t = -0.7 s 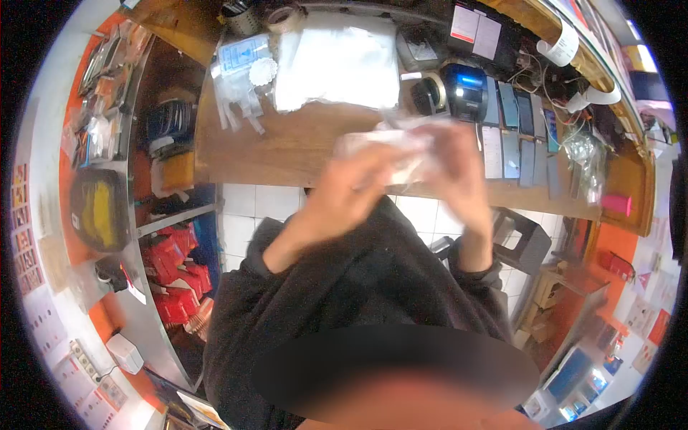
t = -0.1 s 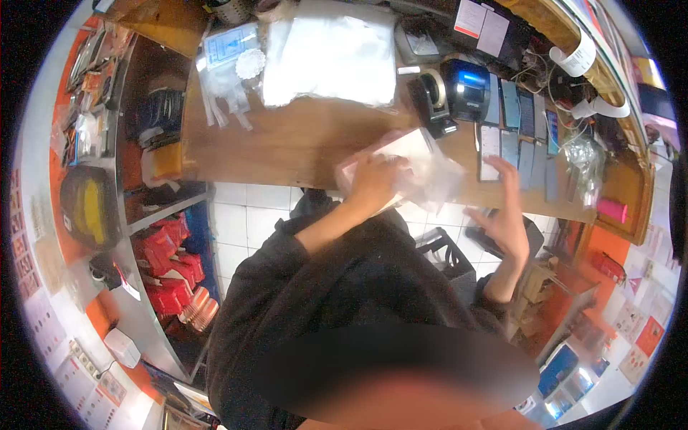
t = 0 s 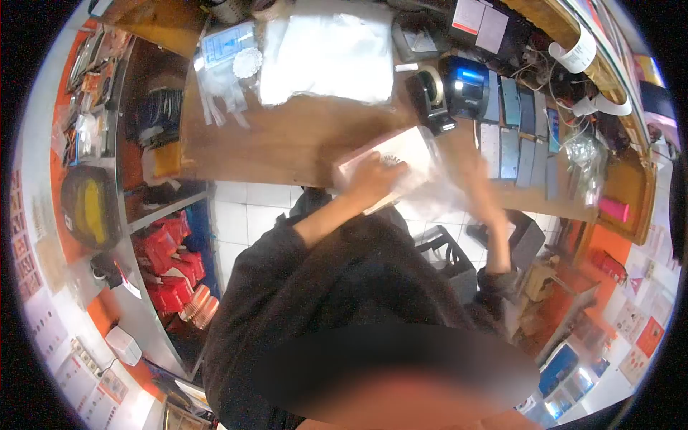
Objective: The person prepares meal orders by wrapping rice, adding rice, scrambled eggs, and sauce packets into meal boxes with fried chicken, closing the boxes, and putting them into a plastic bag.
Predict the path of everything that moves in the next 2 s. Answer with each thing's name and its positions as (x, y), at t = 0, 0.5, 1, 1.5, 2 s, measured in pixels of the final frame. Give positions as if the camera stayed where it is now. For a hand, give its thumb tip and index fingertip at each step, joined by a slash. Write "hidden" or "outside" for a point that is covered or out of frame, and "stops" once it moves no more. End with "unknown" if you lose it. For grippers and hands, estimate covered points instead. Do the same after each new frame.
white box in clear plastic bag: (393, 170) (409, 155) (403, 148) (409, 140) (371, 143)
left hand: (396, 184)/(399, 168) (418, 175)/(418, 159) (400, 160)/(416, 130) (427, 166)/(431, 133) (369, 140)/(374, 128)
right hand: (445, 195)/(460, 147) (428, 191)/(421, 147) (381, 168)/(369, 157) (410, 30)/(410, 34) (411, 36)/(408, 34)

